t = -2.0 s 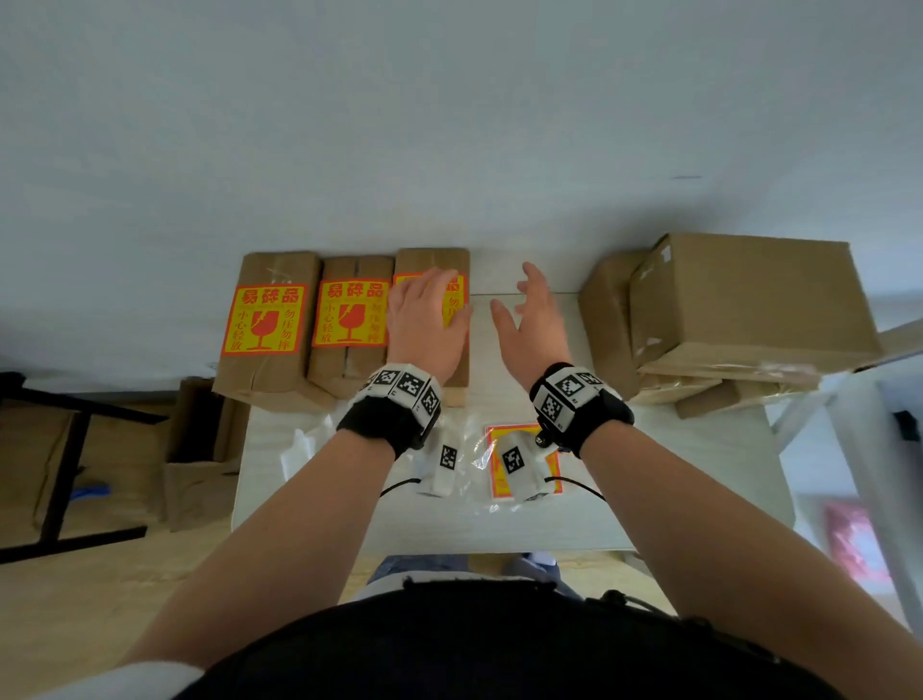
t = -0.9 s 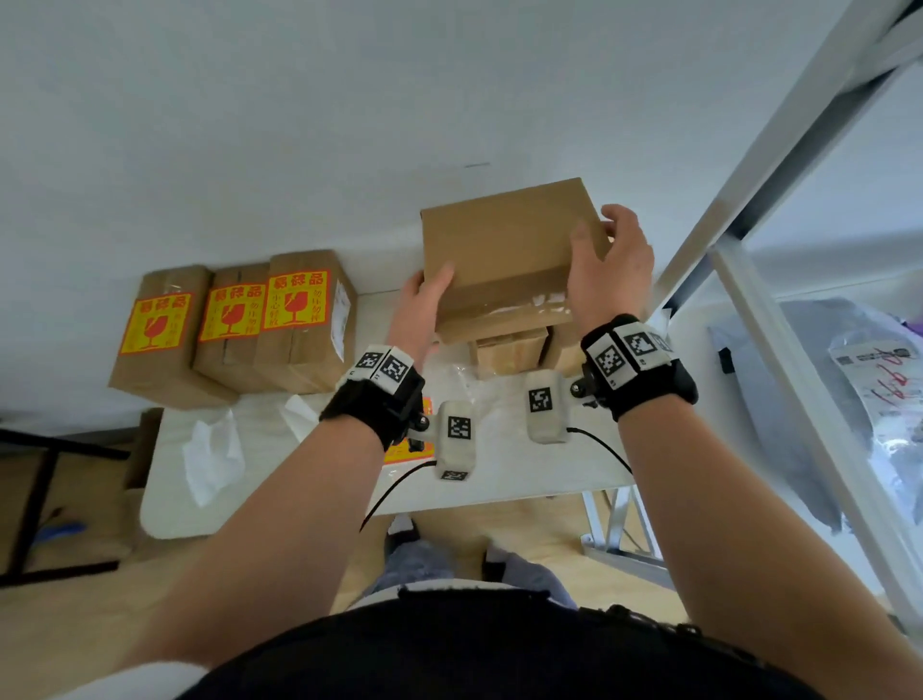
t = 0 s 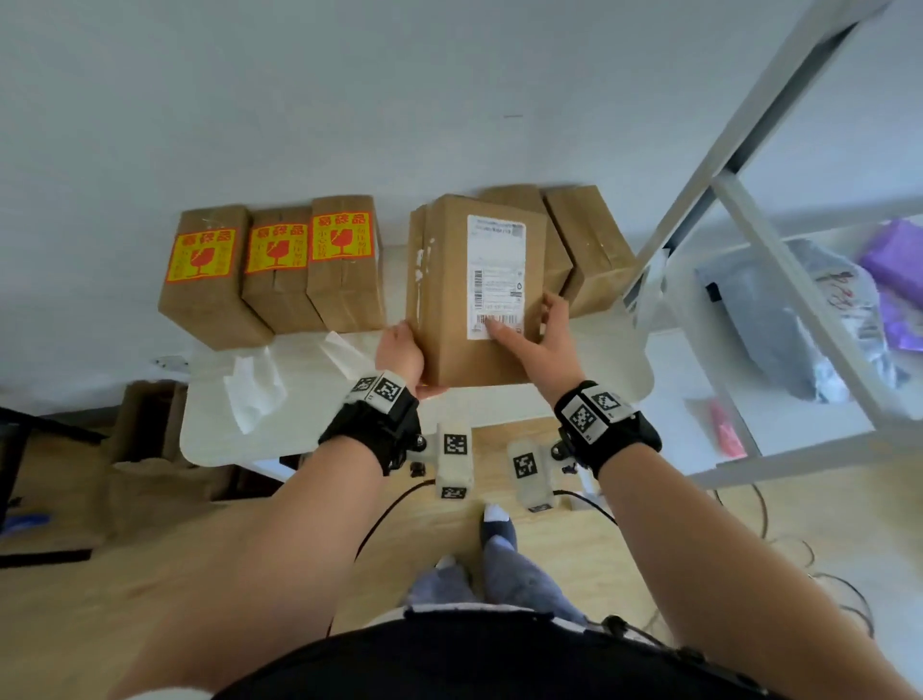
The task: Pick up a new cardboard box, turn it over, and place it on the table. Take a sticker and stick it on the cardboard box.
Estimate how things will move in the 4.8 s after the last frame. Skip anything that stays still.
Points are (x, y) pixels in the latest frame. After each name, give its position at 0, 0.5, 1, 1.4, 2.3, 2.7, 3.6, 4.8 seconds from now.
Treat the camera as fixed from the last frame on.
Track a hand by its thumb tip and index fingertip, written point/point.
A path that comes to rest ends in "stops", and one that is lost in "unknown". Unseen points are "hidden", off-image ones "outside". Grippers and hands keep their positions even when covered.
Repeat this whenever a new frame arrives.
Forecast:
brown cardboard box with torn tape: (476, 292) (554, 340) (579, 385) (599, 348) (572, 348) (587, 337) (573, 335) (601, 331)
left hand: (406, 324)/(426, 331) (556, 368)/(508, 358) (588, 409)/(591, 332) (528, 316)/(513, 318) (610, 353)/(546, 341) (631, 352)/(558, 335) (538, 344)/(516, 349) (398, 359)/(356, 345)
right hand: (490, 318)/(536, 294) (574, 366)/(607, 360) (584, 426)/(592, 324) (623, 355)/(616, 345) (615, 349)/(604, 341) (626, 325)/(622, 335) (609, 330)/(608, 314) (481, 342)/(485, 335)

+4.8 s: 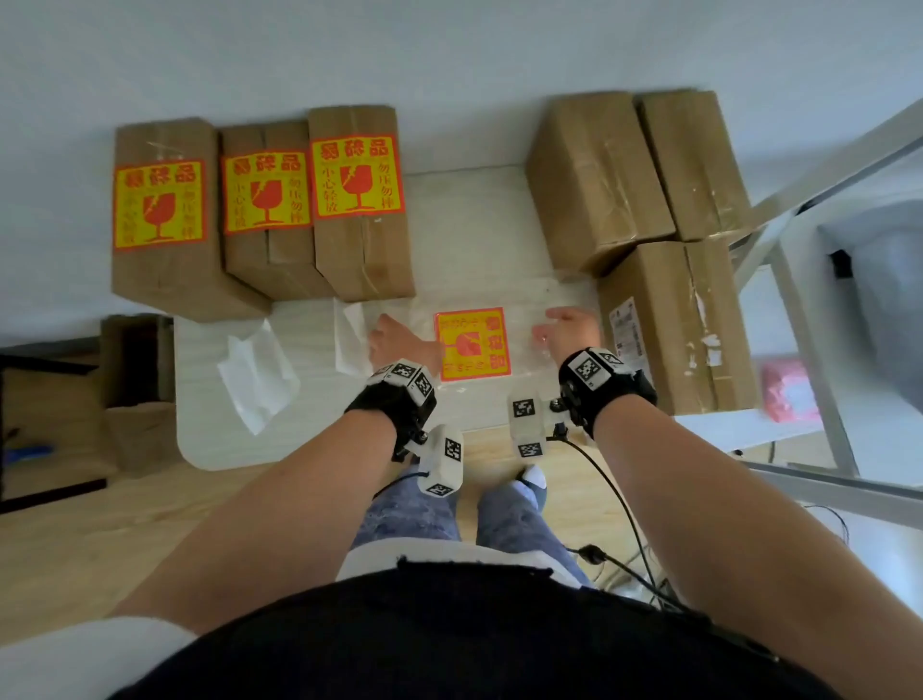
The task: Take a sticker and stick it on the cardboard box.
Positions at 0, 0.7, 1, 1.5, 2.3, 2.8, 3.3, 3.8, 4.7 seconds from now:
clear bag of fragile stickers: (472, 343) (481, 339) (491, 336) (496, 344) (518, 344) hidden hidden hidden hidden
yellow and red fragile sticker: hidden (482, 338) (502, 332) (514, 337) (589, 305) (654, 349) (685, 311) (700, 314) (699, 291)
left hand: (437, 345)/(382, 321) (474, 340)/(442, 344) (473, 336)/(461, 342) (477, 347)/(484, 350) (530, 304)/(430, 269) (631, 304)/(626, 298) (664, 299)/(671, 306) (670, 292)/(675, 295) (702, 241)/(702, 267)
right hand: (541, 325)/(544, 312) (504, 330)/(516, 345) (541, 336)/(529, 343) (540, 338)/(549, 349) (632, 291)/(613, 286) (664, 297)/(659, 280) (672, 304)/(659, 283) (694, 305)/(672, 283) (722, 254)/(701, 242)

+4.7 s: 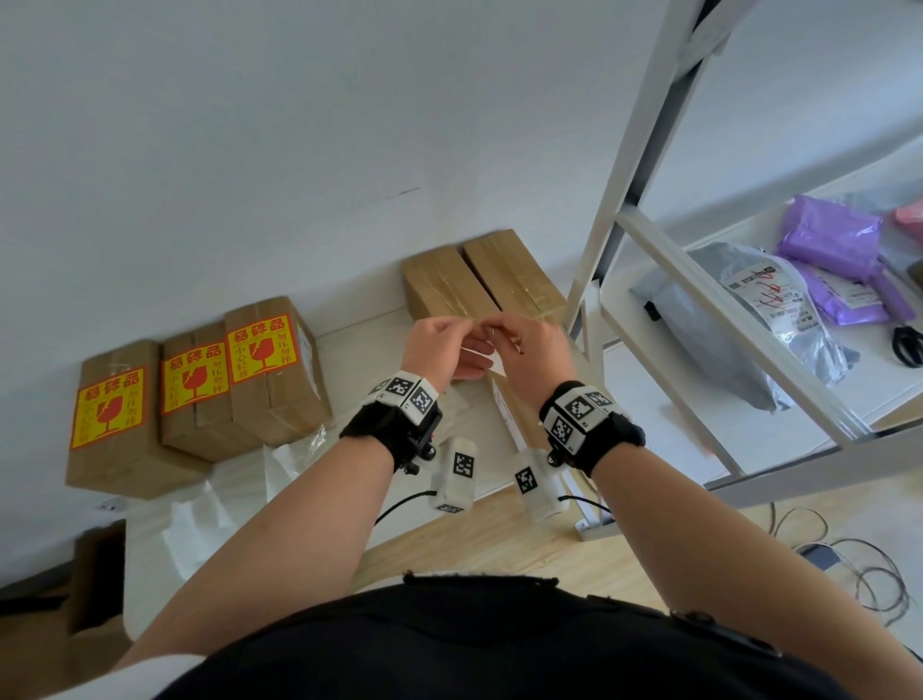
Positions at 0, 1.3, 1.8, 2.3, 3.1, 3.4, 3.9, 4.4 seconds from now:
yellow and red fragile sticker: (492, 357) (481, 378) (503, 342) (542, 351) (532, 330) (543, 349) (539, 377) (537, 379)
white sticker backing paper: hidden (479, 381) (483, 343) (400, 400) (368, 407) stops
left hand: (474, 324)/(487, 341) (467, 328)/(475, 330) (452, 343)/(459, 348) (361, 383)/(369, 384) (540, 364)/(516, 337) (516, 361)/(517, 348) (516, 379)/(509, 382) (508, 373)/(501, 377)
right hand: (494, 329)/(480, 325) (477, 318)/(473, 324) (527, 317)/(516, 327) (587, 331)/(576, 334) (552, 309)/(542, 319) (580, 328)/(583, 335) (581, 370)/(579, 381) (576, 372)/(575, 382)

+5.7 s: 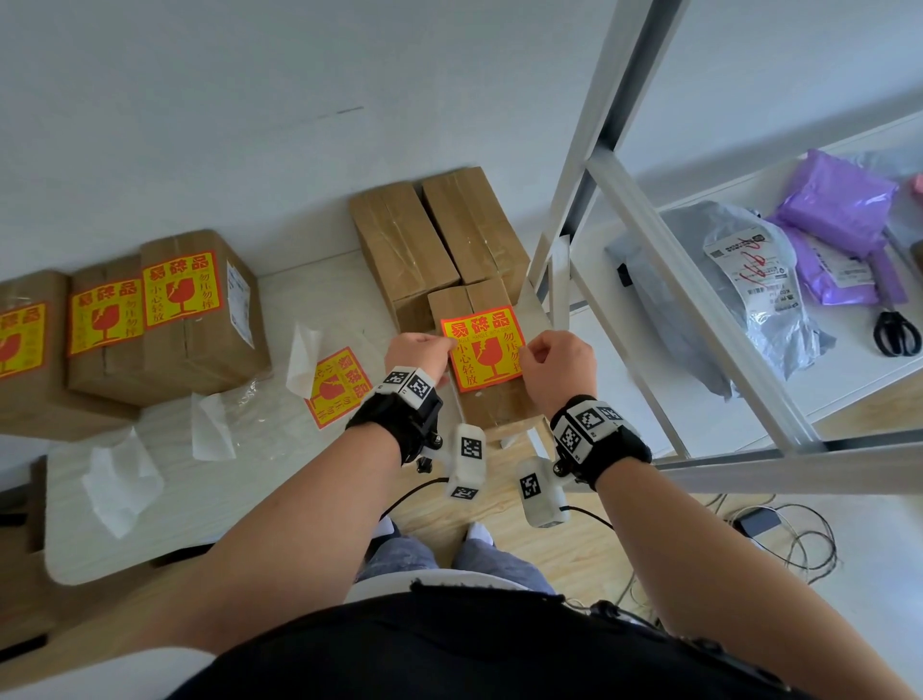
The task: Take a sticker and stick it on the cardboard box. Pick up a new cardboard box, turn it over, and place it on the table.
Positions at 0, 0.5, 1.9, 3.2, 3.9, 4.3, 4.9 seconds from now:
brown cardboard box with torn tape: (485, 364) (485, 364) (475, 359) (303, 355) (256, 269) (288, 284) (285, 283)
clear bag of fragile stickers: (336, 387) (336, 387) (336, 387) (336, 387) (336, 387) (336, 387) (313, 412)
yellow and red fragile sticker: (485, 348) (481, 349) (473, 346) (273, 295) (235, 249) (268, 264) (267, 266)
left hand: (456, 339)/(453, 345) (450, 338)/(449, 354) (470, 349)/(424, 306) (222, 303)/(222, 305) (264, 316)/(207, 253) (264, 331)/(243, 284) (278, 338)/(247, 293)
right hand: (527, 346)/(524, 357) (521, 345)/(524, 360) (516, 341)/(517, 385) (309, 286)/(348, 335) (267, 295)/(270, 256) (336, 328)/(333, 318) (371, 408)/(371, 384)

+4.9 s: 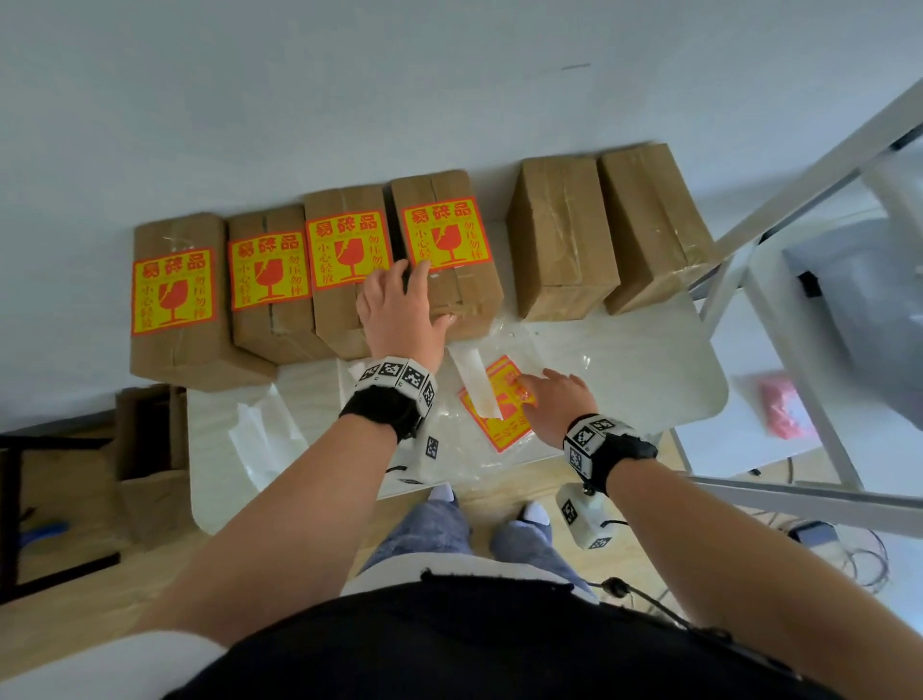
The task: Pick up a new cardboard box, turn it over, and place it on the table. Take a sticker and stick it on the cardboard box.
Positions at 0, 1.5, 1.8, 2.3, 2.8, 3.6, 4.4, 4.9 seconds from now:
brown cardboard box: (561, 238) (571, 225) (570, 229) (604, 262) (684, 357) (677, 352) (666, 370) (666, 370)
clear bag of fragile stickers: (500, 403) (539, 416) (539, 416) (539, 416) (539, 416) (539, 416) (539, 416) (503, 411)
left hand: (449, 314)/(422, 262) (588, 275)/(540, 269) (645, 287)/(520, 275) (677, 315)/(562, 302) (746, 391)/(660, 373) (594, 375)/(558, 353) (473, 452)/(470, 368) (475, 447)/(463, 364)
right hand: (526, 396)/(518, 369) (631, 278)/(638, 269) (617, 318)/(629, 288) (677, 351)/(691, 323) (745, 383)/(763, 410) (723, 361)/(746, 323) (556, 381)/(538, 372) (505, 391)/(514, 393)

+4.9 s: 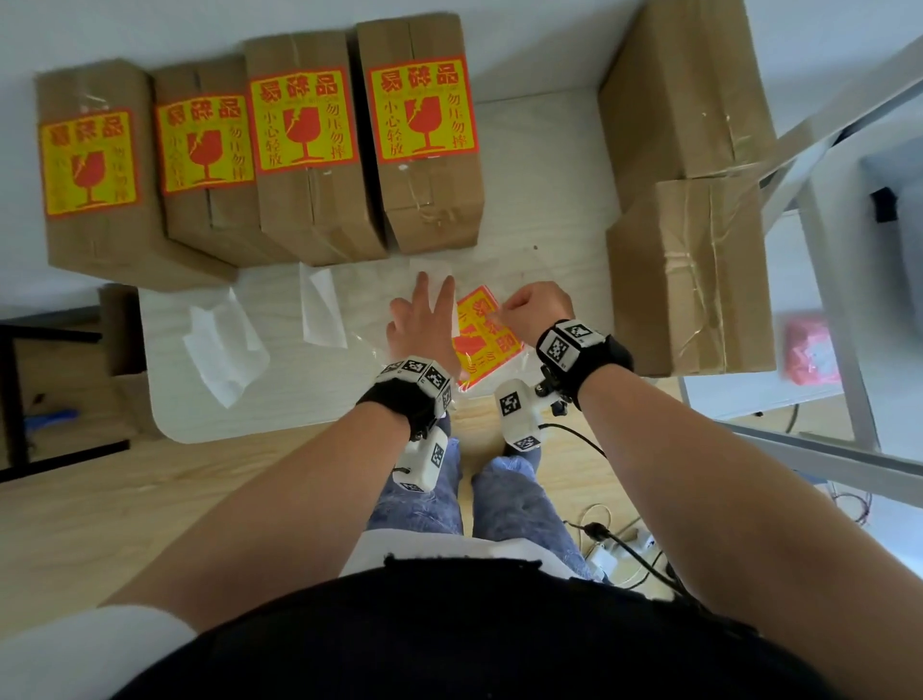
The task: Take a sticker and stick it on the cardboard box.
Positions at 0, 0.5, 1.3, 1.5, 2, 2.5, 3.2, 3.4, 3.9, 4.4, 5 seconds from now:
clear bag of fragile stickers: (479, 338) (483, 329) (534, 381) stops
yellow and red fragile sticker: (482, 333) (496, 309) (664, 210) (723, 214) (731, 252) (731, 287) (733, 290) (746, 272) (782, 238) (750, 186) (546, 243)
white sticker backing paper: hidden hidden hidden hidden hidden hidden (721, 285) (701, 280) (650, 231) (508, 228) (365, 348)
left hand: (454, 372)/(447, 279) (454, 348)/(430, 267) (551, 217)/(584, 236) (624, 223)/(635, 235) (685, 255)/(695, 269) (713, 262)/(727, 274) (721, 276)/(726, 288) (673, 256)/(688, 274) (569, 223)/(591, 235) (438, 205)/(442, 229) (321, 286)/(336, 298)
right hand: (492, 314)/(502, 316) (521, 295)/(529, 318) (695, 224)/(689, 238) (749, 222)/(735, 238) (714, 256)/(717, 229) (736, 264)/(723, 245) (749, 249)/(730, 252) (795, 245)/(771, 251) (871, 254)/(854, 255) (801, 196)/(794, 192) (590, 214)/(596, 209)

